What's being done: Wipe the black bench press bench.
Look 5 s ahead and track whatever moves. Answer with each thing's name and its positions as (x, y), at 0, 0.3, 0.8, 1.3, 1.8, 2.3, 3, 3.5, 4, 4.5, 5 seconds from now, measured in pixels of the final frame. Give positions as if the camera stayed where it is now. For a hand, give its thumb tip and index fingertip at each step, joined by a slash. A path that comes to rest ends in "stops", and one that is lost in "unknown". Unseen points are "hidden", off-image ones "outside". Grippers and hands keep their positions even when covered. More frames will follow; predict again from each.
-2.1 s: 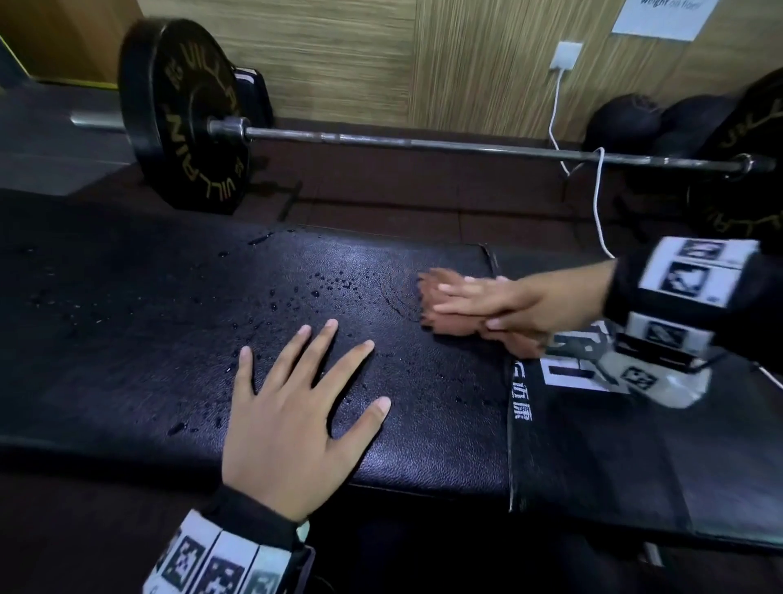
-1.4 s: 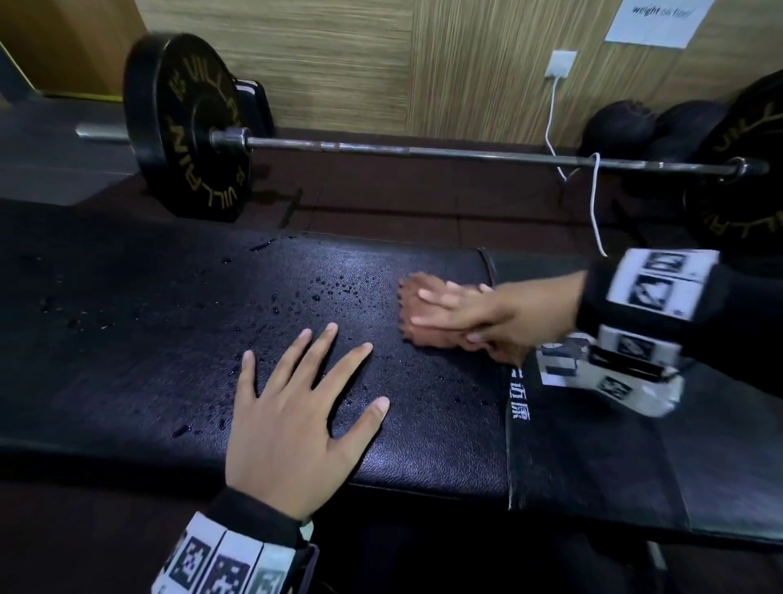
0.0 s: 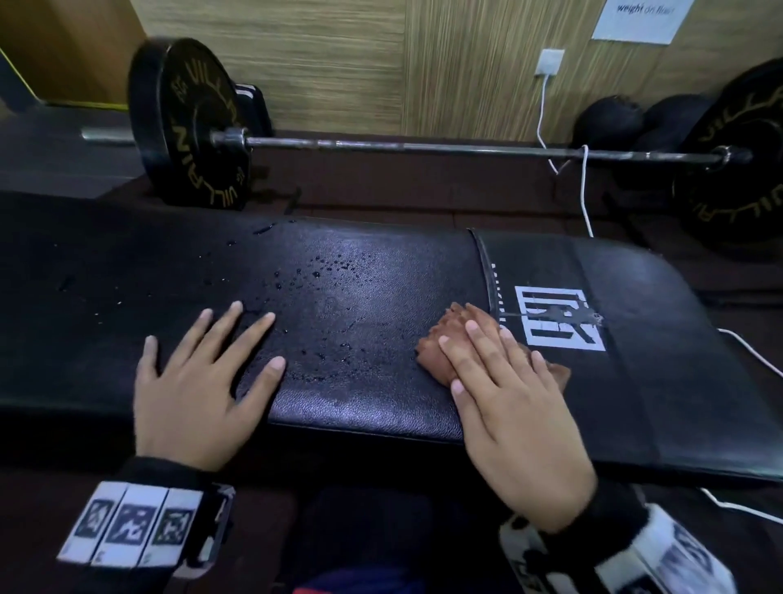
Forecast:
reddish-brown cloth: (475, 353) (367, 335) (422, 357) (347, 410) (326, 374) (365, 409) (264, 429) (163, 414) (236, 349) (112, 383) (276, 405)
left hand: (278, 363)/(273, 321) (258, 353)/(269, 317) (252, 352)/(267, 317) (251, 354)/(265, 319) (244, 354)/(247, 318) (364, 382)/(296, 347) (271, 382)/(156, 416) (160, 369)/(57, 385) (260, 318)/(238, 282) (124, 344)/(117, 315) (293, 390)/(303, 338)
right hand: (458, 384)/(439, 336) (334, 363)/(332, 321) (417, 398)/(399, 357) (362, 485)/(321, 431) (315, 425)/(298, 383) (441, 375)/(435, 337) (443, 380)/(442, 340) (360, 389)/(379, 346) (351, 397)/(376, 352) (349, 398)/(375, 352) (345, 395)/(366, 334)

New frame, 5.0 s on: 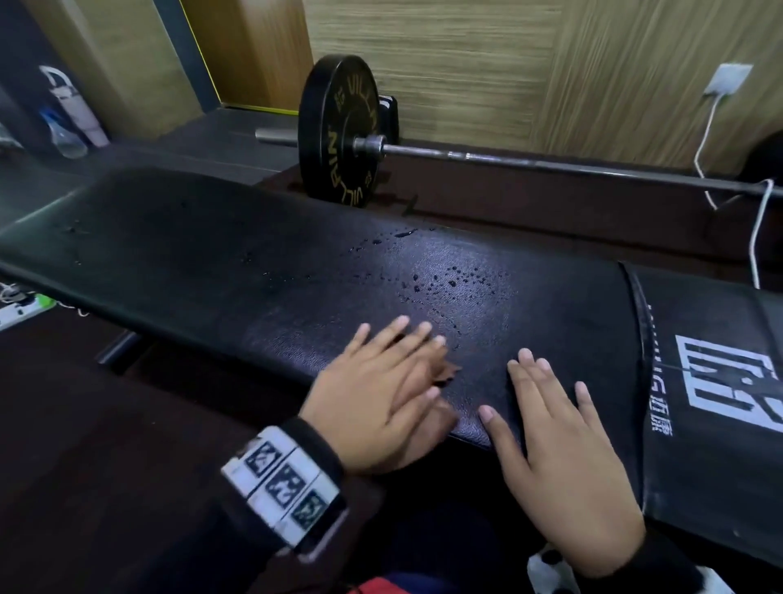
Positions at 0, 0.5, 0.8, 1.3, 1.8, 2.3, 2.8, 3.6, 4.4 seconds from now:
reddish-brown cloth: (416, 402) (406, 348) (418, 376) (394, 367) (482, 261) (420, 267) (478, 290) (583, 263) (550, 263)
left hand: (431, 391)/(438, 343) (431, 331)/(413, 288) (391, 309)/(389, 279) (327, 307)/(345, 284) (321, 301)/(344, 283) (324, 301)/(343, 283) (337, 309)/(345, 286) (277, 285)/(257, 255) (295, 271)/(246, 245)
right hand: (485, 409)/(504, 353) (507, 425)/(508, 354) (471, 410)/(474, 334) (388, 390)/(365, 333) (487, 262)/(468, 244) (402, 299)/(399, 253) (447, 312)/(448, 271) (566, 263)/(551, 256) (553, 259)/(520, 255)

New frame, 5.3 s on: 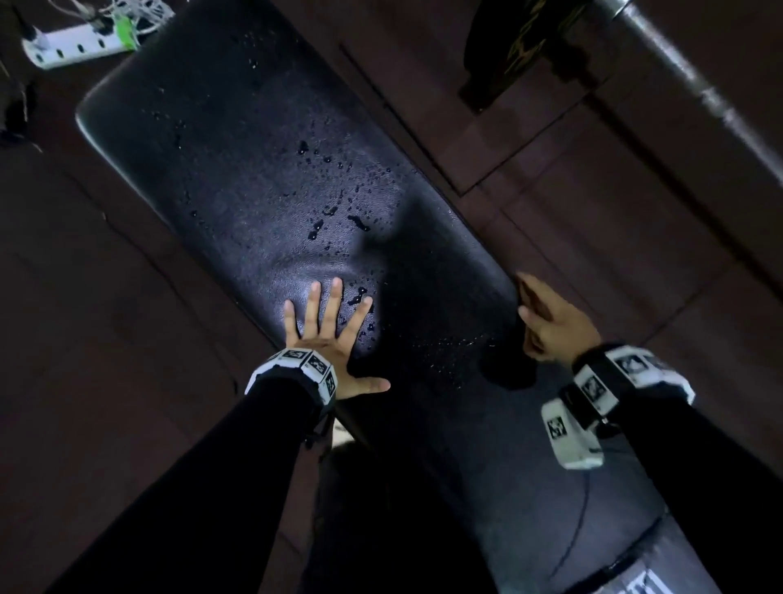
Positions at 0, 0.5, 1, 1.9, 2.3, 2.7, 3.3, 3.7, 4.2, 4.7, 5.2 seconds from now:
reddish-brown cloth: (535, 321) (425, 272) (484, 269) (449, 263) (430, 338) (438, 304) (369, 363) (374, 279) (378, 343) (291, 328) (302, 352)
left hand: (395, 382)/(362, 292) (392, 382)/(362, 290) (392, 384)/(363, 291) (394, 385)/(361, 291) (399, 365)/(366, 293) (466, 330)/(424, 273) (405, 382)/(355, 345) (396, 299)/(358, 256) (418, 361)/(376, 323) (319, 332)/(269, 317) (329, 345)/(268, 347)
right hand: (520, 305)/(513, 267) (416, 324)/(391, 283) (470, 281)/(465, 245) (440, 310)/(412, 273) (479, 334)/(495, 290) (508, 324)/(544, 297) (508, 324)/(543, 297) (508, 323)/(543, 297) (507, 323)/(544, 297) (504, 321)/(546, 294) (431, 252)/(487, 225)

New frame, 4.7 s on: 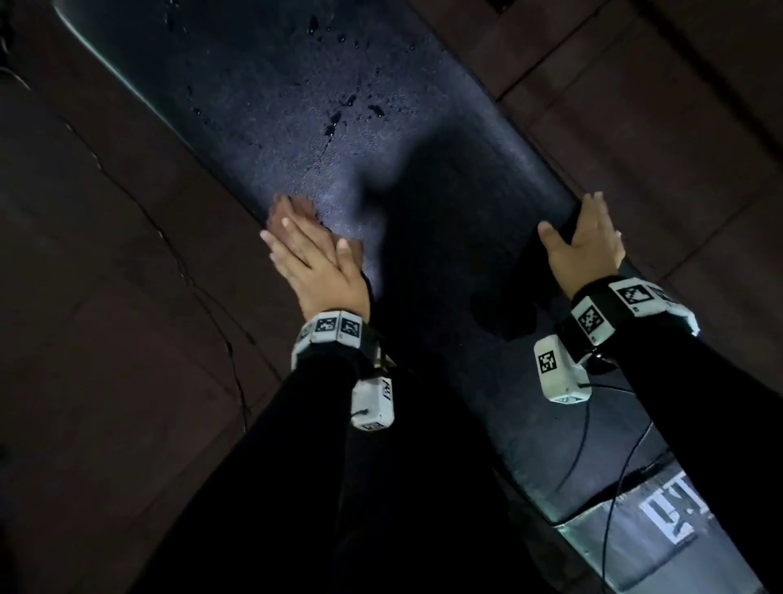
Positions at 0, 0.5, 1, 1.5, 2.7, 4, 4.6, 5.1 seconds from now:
reddish-brown cloth: (313, 239) (326, 266) (283, 224) (205, 134) (260, 74) (352, 119) (349, 110) (326, 90)
left hand: (344, 241)/(289, 227) (354, 254)/(290, 261) (307, 213)/(248, 219) (226, 120)/(158, 122) (294, 71)/(246, 43) (294, 83)/(259, 45) (194, 27)/outside (200, 22)/outside
right hand: (543, 221)/(590, 190) (462, 146)/(525, 114) (443, 159)/(523, 119) (462, 144)/(519, 125) (473, 142)/(517, 122) (467, 150)/(521, 123) (315, 109)/(331, 61) (290, 112)/(280, 67)

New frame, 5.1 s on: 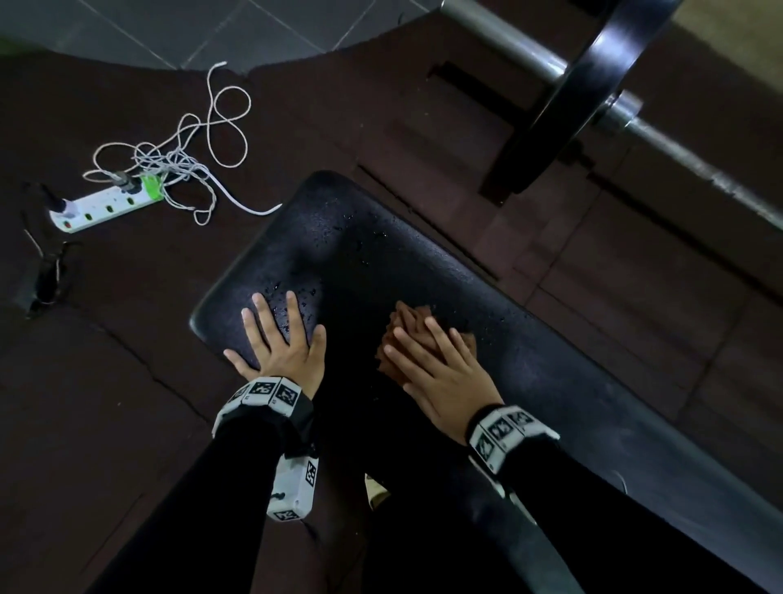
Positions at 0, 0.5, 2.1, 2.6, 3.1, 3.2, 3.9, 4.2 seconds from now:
reddish-brown cloth: (422, 348) (499, 328) (530, 343) (557, 364) (519, 331) (524, 340) (346, 190) (349, 263)
left hand: (322, 325)/(289, 291) (319, 321)/(287, 289) (319, 323)/(286, 290) (279, 310)/(243, 276) (274, 298)/(233, 271) (274, 300)/(234, 273) (278, 295)/(235, 267) (274, 291)/(234, 267)
right hand: (409, 387)/(392, 348) (482, 361)/(477, 320) (514, 336)/(525, 298) (555, 340)/(554, 316) (512, 315)/(515, 286) (519, 332)/(527, 297) (326, 207)/(317, 168) (340, 301)/(317, 269)

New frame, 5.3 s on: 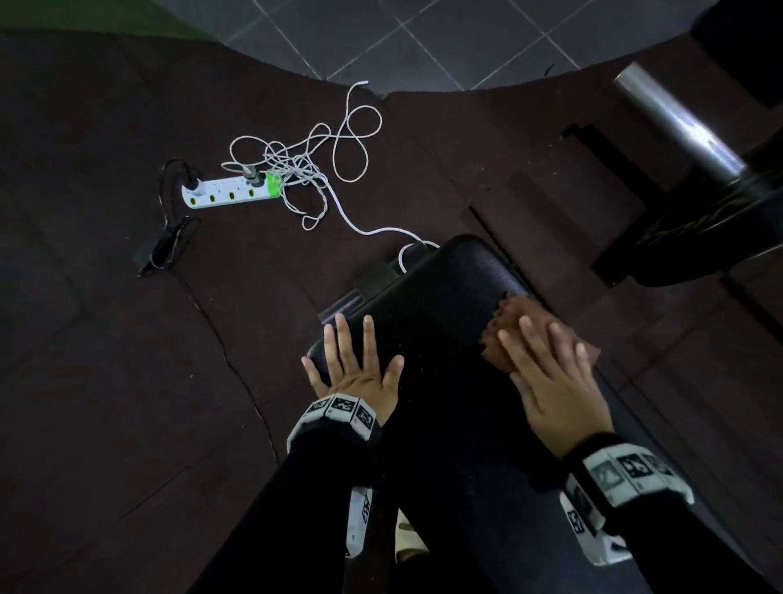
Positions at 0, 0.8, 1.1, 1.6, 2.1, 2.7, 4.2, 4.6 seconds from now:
reddish-brown cloth: (529, 340) (461, 362) (465, 382) (464, 375) (378, 333) (447, 348) (420, 509) (351, 409)
left hand: (398, 354)/(367, 317) (397, 353)/(366, 318) (397, 352)/(365, 316) (481, 378)/(436, 333) (424, 338)/(378, 300) (488, 380)/(469, 330) (460, 506)/(394, 482) (374, 405)/(317, 396)
right hand: (515, 379)/(502, 334) (443, 414)/(431, 367) (536, 394)/(583, 360) (530, 388)/(579, 356) stops

